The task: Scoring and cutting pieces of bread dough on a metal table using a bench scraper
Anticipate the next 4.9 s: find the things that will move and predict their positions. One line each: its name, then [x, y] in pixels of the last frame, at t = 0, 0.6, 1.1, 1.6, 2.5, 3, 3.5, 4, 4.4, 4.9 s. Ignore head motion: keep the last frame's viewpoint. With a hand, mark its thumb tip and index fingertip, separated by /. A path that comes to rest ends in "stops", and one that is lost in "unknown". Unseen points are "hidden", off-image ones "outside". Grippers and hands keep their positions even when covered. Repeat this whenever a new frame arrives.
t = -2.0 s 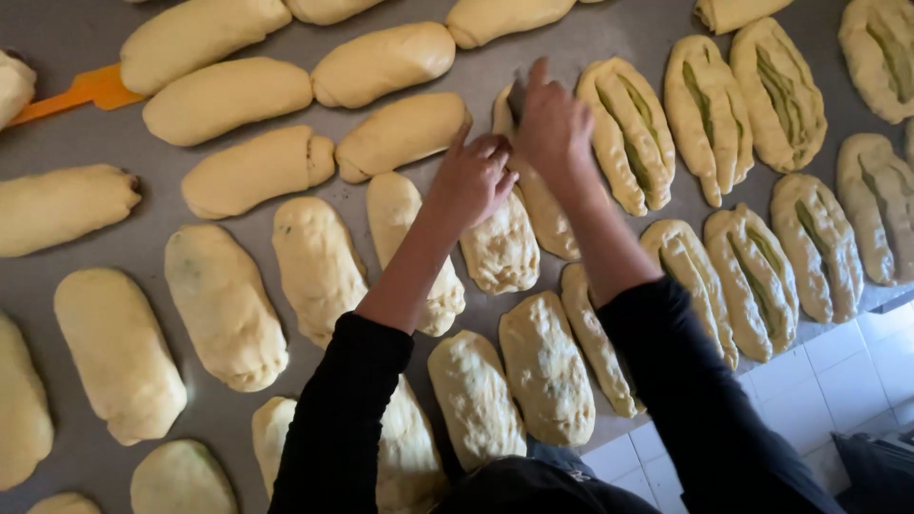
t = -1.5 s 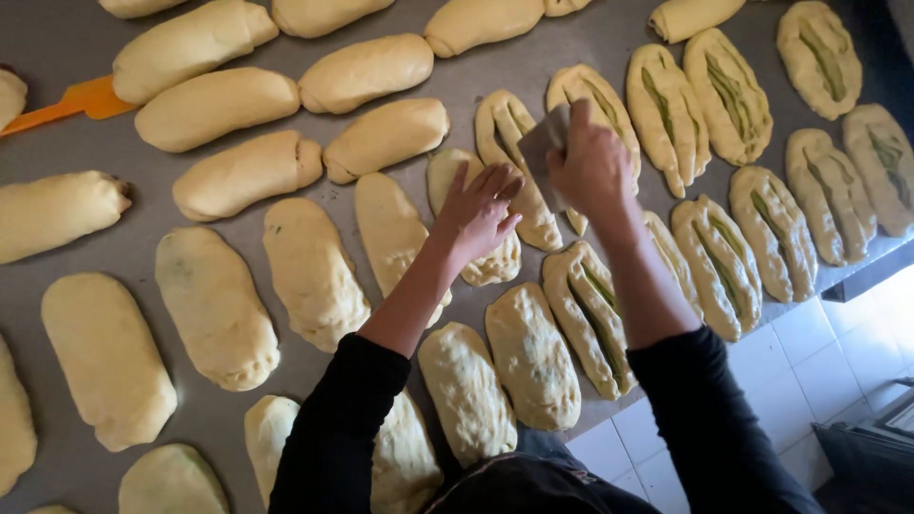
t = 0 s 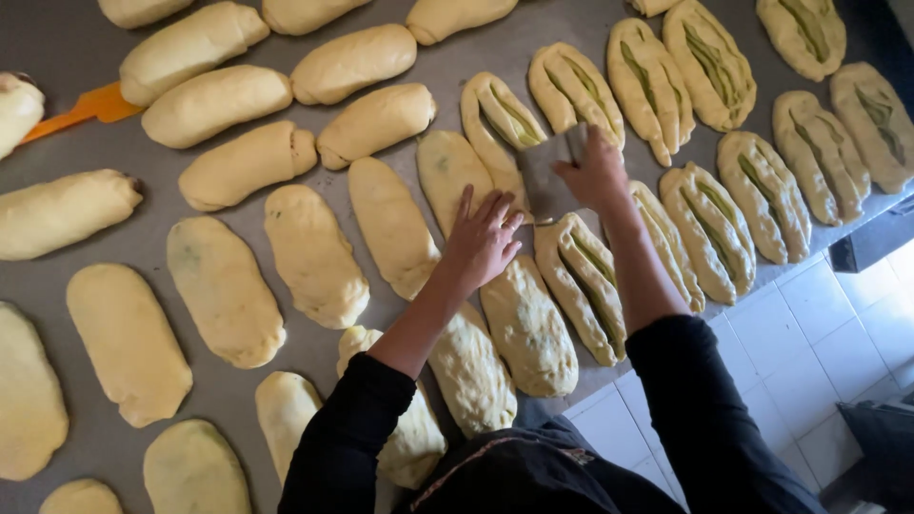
metal bench scraper: [551, 173] [560, 168] [656, 159] [573, 186] [474, 138] [496, 191] [524, 182] [491, 188] [538, 181] [440, 154]
left hand: [517, 244]/[520, 216] [519, 244]/[526, 215] [520, 261]/[530, 226] [442, 241]/[442, 208] [460, 200]/[450, 159] [463, 238]/[471, 205] [480, 267]/[489, 232] [488, 291]/[495, 259] [446, 242]/[444, 206] [437, 213]/[436, 187]
right hand: [557, 169]/[586, 142] [579, 174]/[589, 143] [658, 157]/[695, 138] [583, 185]/[610, 160] [485, 132]/[495, 101] [503, 187]/[518, 161] [527, 179]/[563, 139] [504, 206]/[515, 175] [551, 181]/[567, 166] [469, 158]/[465, 124]

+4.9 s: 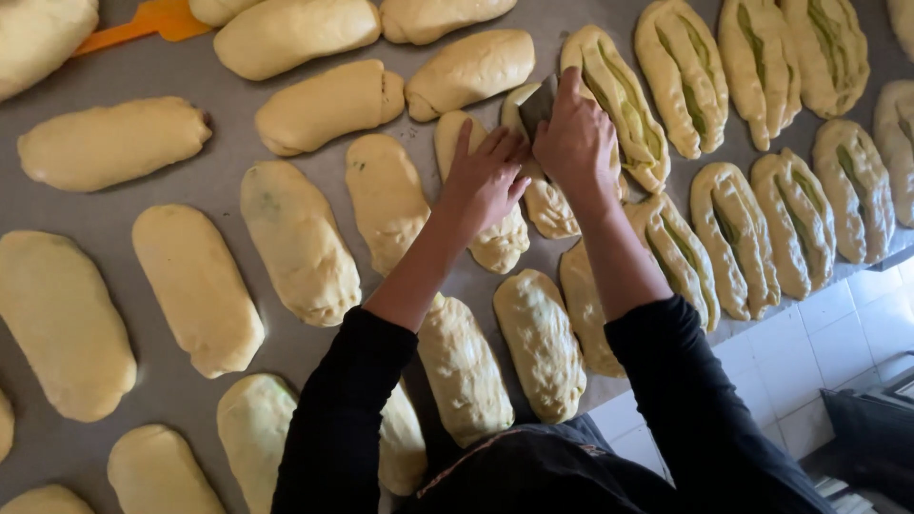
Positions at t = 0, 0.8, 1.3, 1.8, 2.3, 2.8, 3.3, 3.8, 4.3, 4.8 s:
metal bench scraper: [537, 110] [568, 171] [596, 164] [562, 180] [700, 283] [619, 254] [688, 301] [655, 300] [652, 329] [700, 343]
left hand: [525, 176]/[529, 147] [540, 228]/[545, 195] [564, 252]/[578, 211] [550, 265]/[561, 227] [603, 321]/[614, 276] [611, 313]/[607, 278] [615, 357]/[632, 327] [610, 370]/[632, 353] [611, 406]/[633, 380] [584, 367]/[604, 331]
right hand: [569, 119]/[572, 79] [577, 170]/[600, 141] [612, 160]/[637, 137] [584, 185]/[594, 160] [700, 281]/[745, 266] [645, 265]/[643, 243] [702, 300]/[728, 279] [658, 300]/[687, 275] [654, 342]/[681, 320] [695, 347]/[742, 327]

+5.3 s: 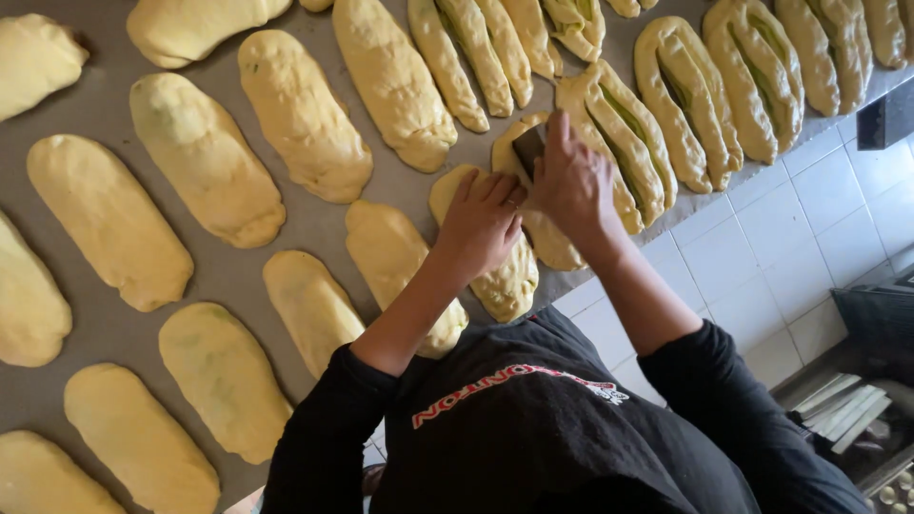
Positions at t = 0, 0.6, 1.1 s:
metal bench scraper: [530, 148] [602, 192] [585, 196]
left hand: [519, 220]/[522, 193] [547, 262]/[559, 220] [548, 269]/[554, 233]
right hand: [541, 166]/[551, 136] [604, 195]/[636, 169] [587, 197]/[623, 161]

